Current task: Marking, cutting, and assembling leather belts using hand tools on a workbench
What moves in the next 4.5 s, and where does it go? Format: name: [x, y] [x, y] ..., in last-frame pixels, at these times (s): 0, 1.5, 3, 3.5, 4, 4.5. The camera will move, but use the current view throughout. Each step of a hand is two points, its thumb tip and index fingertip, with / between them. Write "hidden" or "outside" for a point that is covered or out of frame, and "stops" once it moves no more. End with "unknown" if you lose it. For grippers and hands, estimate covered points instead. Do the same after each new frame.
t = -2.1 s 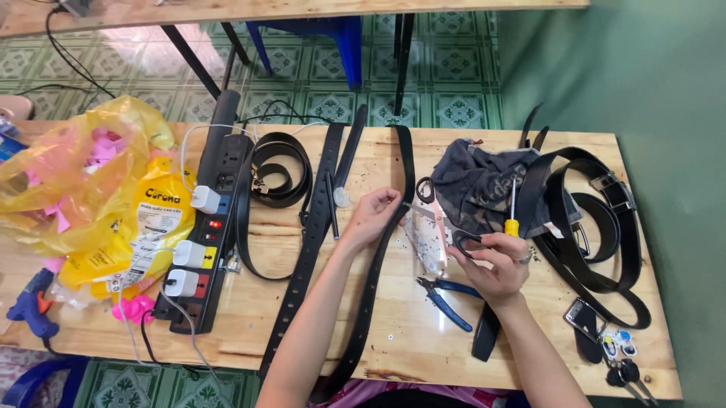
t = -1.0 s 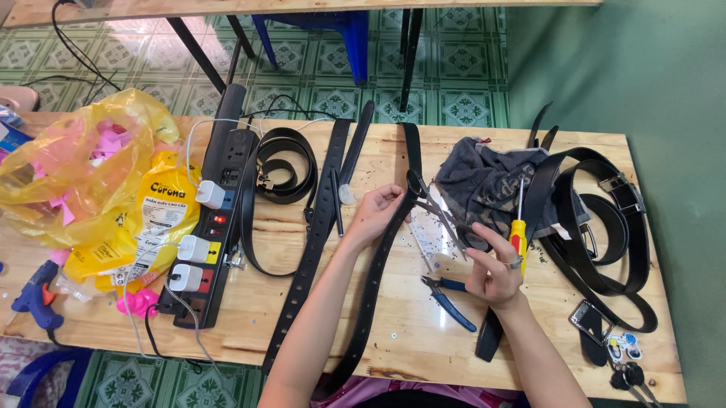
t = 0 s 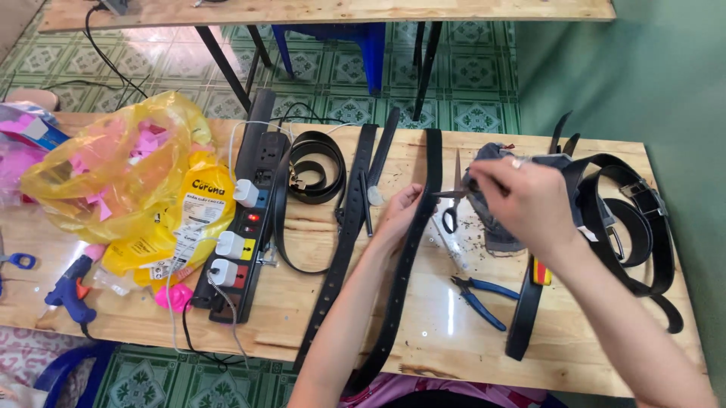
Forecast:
right hand: [477, 171]/[475, 172] [472, 196]/[487, 198] [483, 199]/[485, 194] [481, 218]/[483, 192] [500, 189]/[496, 185] [484, 206]/[488, 199]

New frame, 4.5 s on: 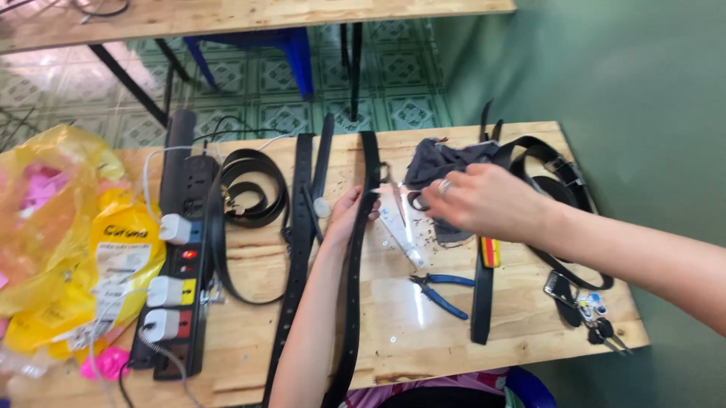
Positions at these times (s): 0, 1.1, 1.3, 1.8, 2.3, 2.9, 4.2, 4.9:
black-handled scissors: [398, 193] [397, 185] [403, 190] [398, 184] [396, 181] [395, 179] [386, 180] [392, 184]
right hand: [429, 207]/[432, 200] [433, 185]/[437, 179] [436, 188]/[429, 182] [424, 160]/[419, 174] [461, 116]/[481, 78] [433, 165]/[431, 160] [410, 167]/[401, 154] [418, 189]/[412, 183]

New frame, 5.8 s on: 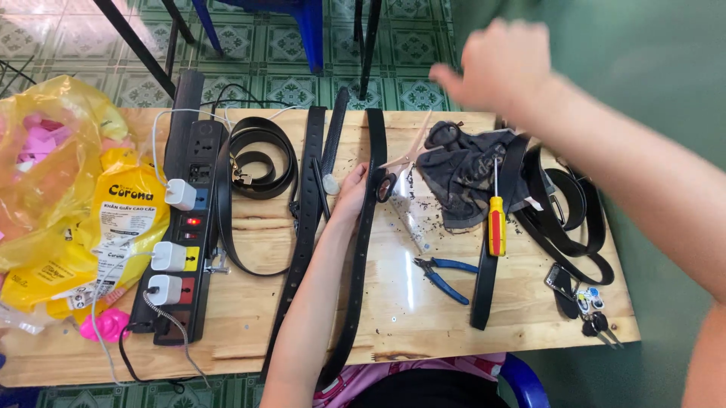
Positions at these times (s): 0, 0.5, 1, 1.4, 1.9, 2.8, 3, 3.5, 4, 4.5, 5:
black-handled scissors: [410, 158] [410, 158] [400, 151] [402, 155] [405, 166] [400, 156] [406, 161] [410, 163] [406, 162] [411, 160] [420, 169]
right hand: [427, 69]/[489, 67] [423, 134]/[430, 79] [439, 114]/[435, 118] [433, 147]/[430, 134] [422, 159]/[435, 160] [433, 139]/[439, 128] [436, 155]/[433, 157] [423, 167]/[418, 148] [446, 158]/[432, 138] [457, 137]/[461, 139] [475, 163]/[471, 161]

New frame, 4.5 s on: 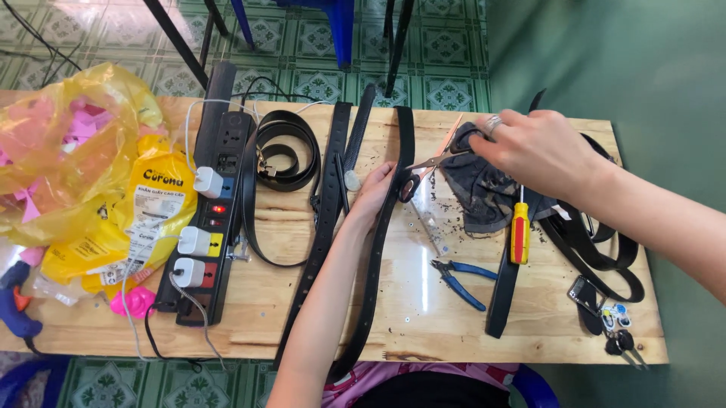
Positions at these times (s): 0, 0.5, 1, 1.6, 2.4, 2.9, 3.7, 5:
black-handled scissors: [434, 162] [451, 168] [463, 177] [464, 181] [458, 194] [456, 193] stops
long black leather belt strap: [379, 240] [378, 238] [385, 230] [390, 234] [399, 239] [398, 238] [391, 238] [394, 234]
left hand: [401, 163]/[407, 170] [399, 166]/[403, 169] [403, 165]/[405, 172] [405, 168]/[408, 172] [432, 205]/[417, 177] [414, 177]/[414, 177] [411, 174]/[413, 177] [408, 171]/[408, 175]
right hand: [485, 141]/[488, 143] [502, 169]/[497, 166] [501, 184]/[498, 181] [500, 191]/[500, 190] [490, 200]/[494, 205] [489, 198]/[493, 196] [495, 221]/[490, 193] [499, 215]/[492, 195]

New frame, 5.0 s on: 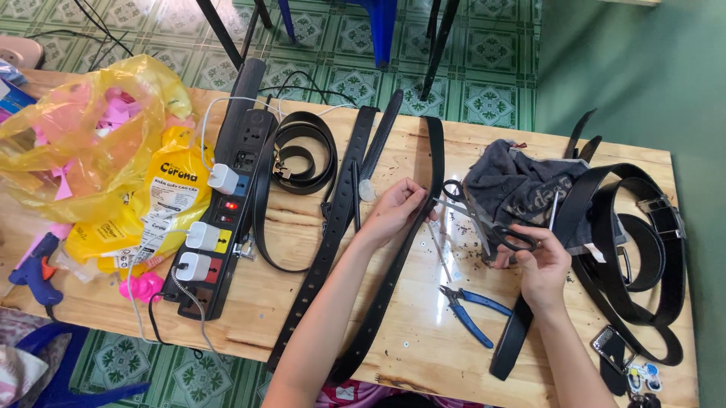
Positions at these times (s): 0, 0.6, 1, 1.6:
left hand: [424, 190]/[423, 195] [425, 210]/[430, 185] [429, 208]/[434, 197] [431, 207]/[432, 204]
right hand: [518, 252]/[514, 227] [537, 246]/[530, 223] [538, 242]/[530, 222] [539, 250]/[529, 228]

